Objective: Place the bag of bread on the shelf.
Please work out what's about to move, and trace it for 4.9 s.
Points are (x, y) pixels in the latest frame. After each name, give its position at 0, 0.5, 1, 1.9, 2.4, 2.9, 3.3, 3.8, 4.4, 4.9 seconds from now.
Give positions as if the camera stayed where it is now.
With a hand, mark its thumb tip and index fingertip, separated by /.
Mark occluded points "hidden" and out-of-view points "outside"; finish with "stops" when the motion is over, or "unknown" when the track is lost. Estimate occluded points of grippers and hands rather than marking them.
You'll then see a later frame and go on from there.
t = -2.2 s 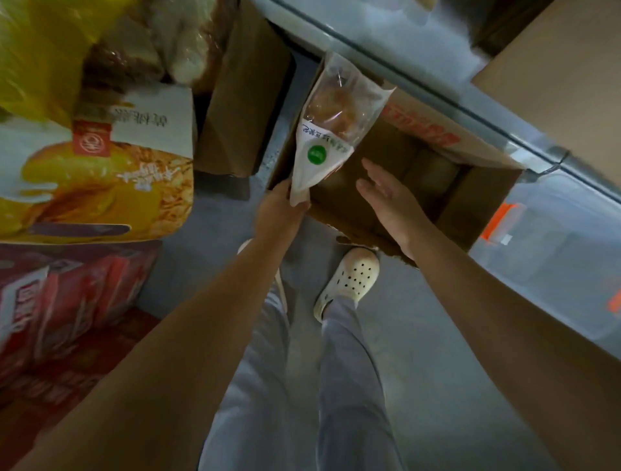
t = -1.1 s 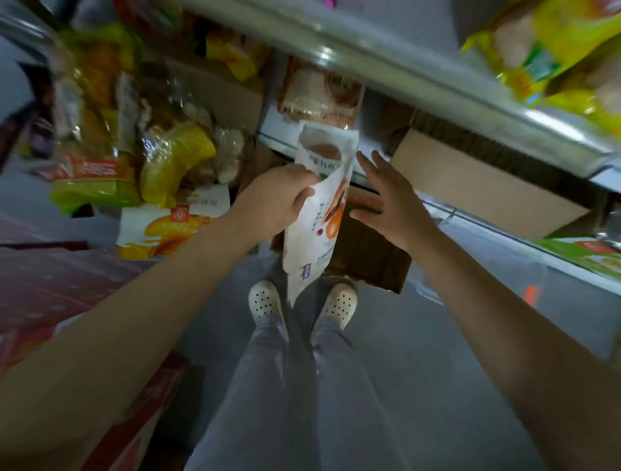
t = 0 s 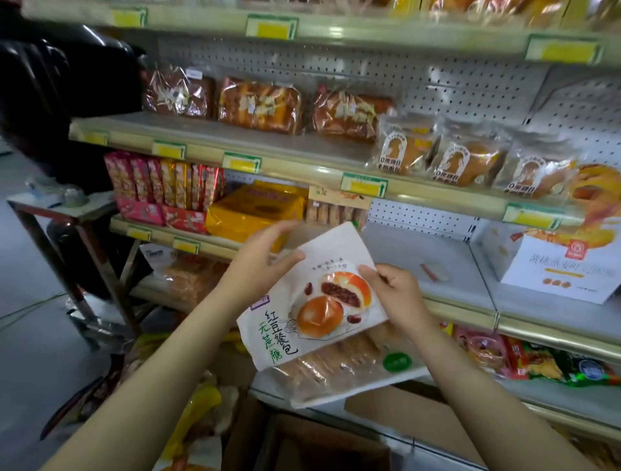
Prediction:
white bag of red bean buns: (325, 316) (344, 299) (514, 366) outside outside outside outside outside outside outside
left hand: (303, 250)/(299, 218) (269, 309)/(265, 266) (434, 347)/(432, 332) outside/(582, 319) (586, 296)/(560, 302) outside outside outside outside outside
right hand: (360, 266)/(358, 287) (418, 264)/(407, 271) outside/(595, 343) outside outside outside outside outside outside outside

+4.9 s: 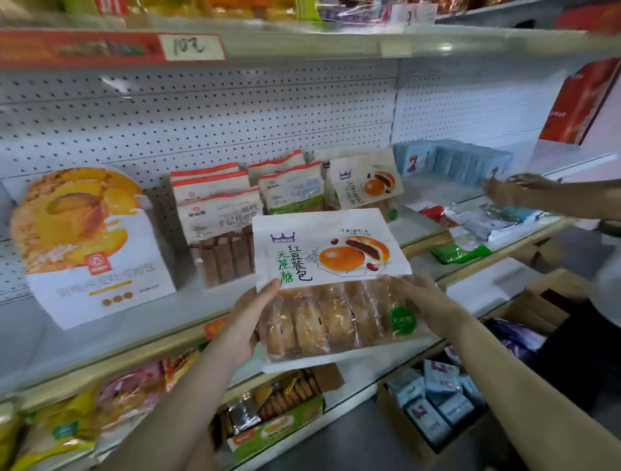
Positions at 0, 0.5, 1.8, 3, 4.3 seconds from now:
white bag of red bean buns: (337, 288) (378, 255) (401, 182) (394, 188) (380, 196)
left hand: (279, 273)/(275, 279) (330, 255)/(323, 261) (380, 206)/(359, 201) (375, 213)/(358, 211) (253, 256)/(251, 267)
right hand: (384, 279)/(377, 277) (404, 258)/(406, 259) (418, 197)/(420, 198) (413, 199)/(410, 204) (334, 232)/(343, 224)

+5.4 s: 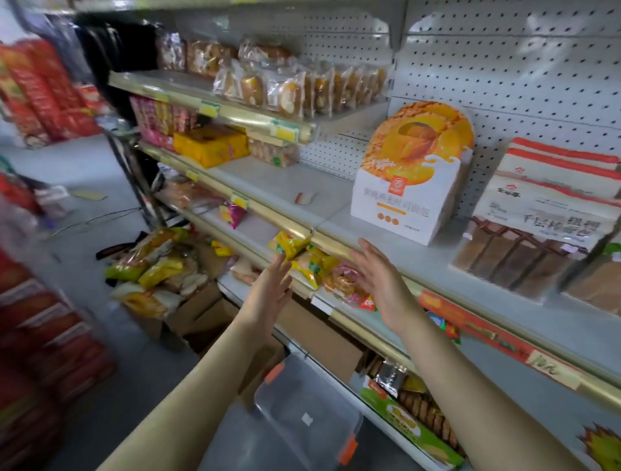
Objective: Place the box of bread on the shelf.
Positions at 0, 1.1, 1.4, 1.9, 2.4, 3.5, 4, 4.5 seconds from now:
left hand: (277, 257)/(282, 251) outside/(11, 258) (1, 232)/(23, 231) (19, 220)/(38, 224) (45, 221)/(61, 226) (97, 265)/(101, 278) (111, 284)/(111, 291) (115, 291)/(118, 288)
right hand: (362, 249)/(357, 238) (99, 236)/(98, 233) (106, 214)/(104, 213) (100, 205)/(102, 207) (101, 215)/(106, 217) (128, 262)/(132, 263) (130, 284)/(140, 285) (126, 294)/(139, 291)

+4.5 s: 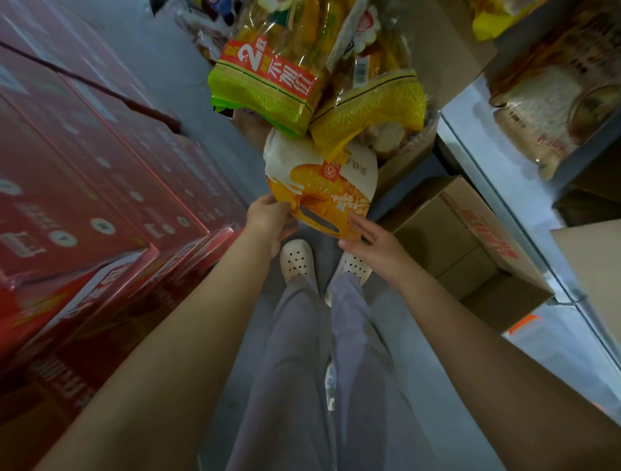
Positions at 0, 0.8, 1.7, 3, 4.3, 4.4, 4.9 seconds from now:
orange and white peach toast box: (321, 183) (317, 184) (416, 167) hidden hidden hidden hidden
left hand: (291, 206)/(295, 198) (285, 216)/(293, 203) (295, 85)/(273, 73) unknown
right hand: (338, 242)/(347, 210) (369, 238)/(366, 212) outside unknown

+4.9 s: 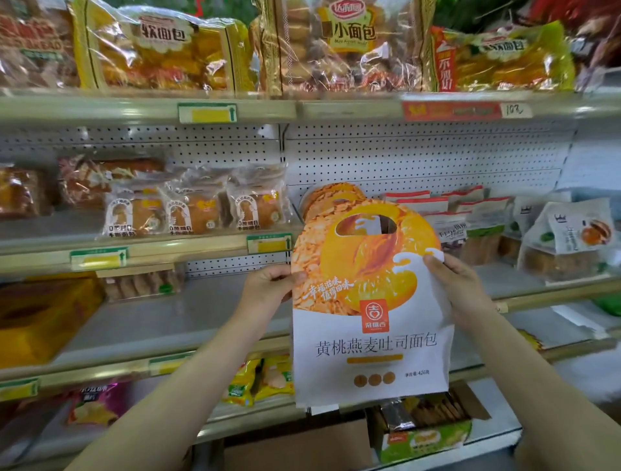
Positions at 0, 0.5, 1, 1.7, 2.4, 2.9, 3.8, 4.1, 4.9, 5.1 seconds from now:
orange and white peach toast box: (371, 303) (402, 291) (385, 299) (374, 294) (360, 258) stops
left hand: (303, 276)/(304, 273) (346, 273)/(346, 272) (333, 285)/(332, 285) (326, 276)/(326, 275) (318, 243)/(313, 241) (322, 250)/(320, 246) (339, 289)/(327, 283) (337, 290)/(331, 282) (372, 289)/(357, 269) (386, 277)/(362, 262)
right hand: (423, 256)/(417, 256) (447, 250)/(439, 251) (422, 260)/(415, 259) (409, 256)/(405, 258) (390, 227)/(386, 225) (387, 238)/(384, 236) (390, 265)/(387, 266) (391, 271)/(388, 272) (428, 271)/(421, 259) (442, 266)/(433, 257)

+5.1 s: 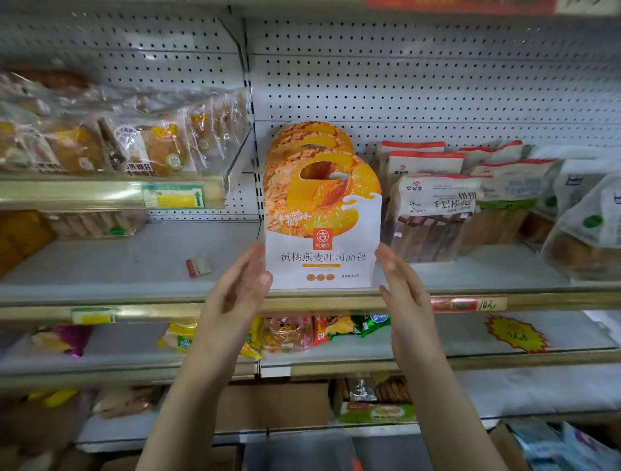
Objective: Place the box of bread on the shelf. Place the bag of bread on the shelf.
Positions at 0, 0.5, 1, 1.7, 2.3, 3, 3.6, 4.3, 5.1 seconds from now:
left hand: (275, 271)/(261, 241) (281, 365)/(261, 328) outside unknown
right hand: (385, 259)/(377, 243) (390, 324)/(380, 294) (222, 457)/(219, 388) unknown

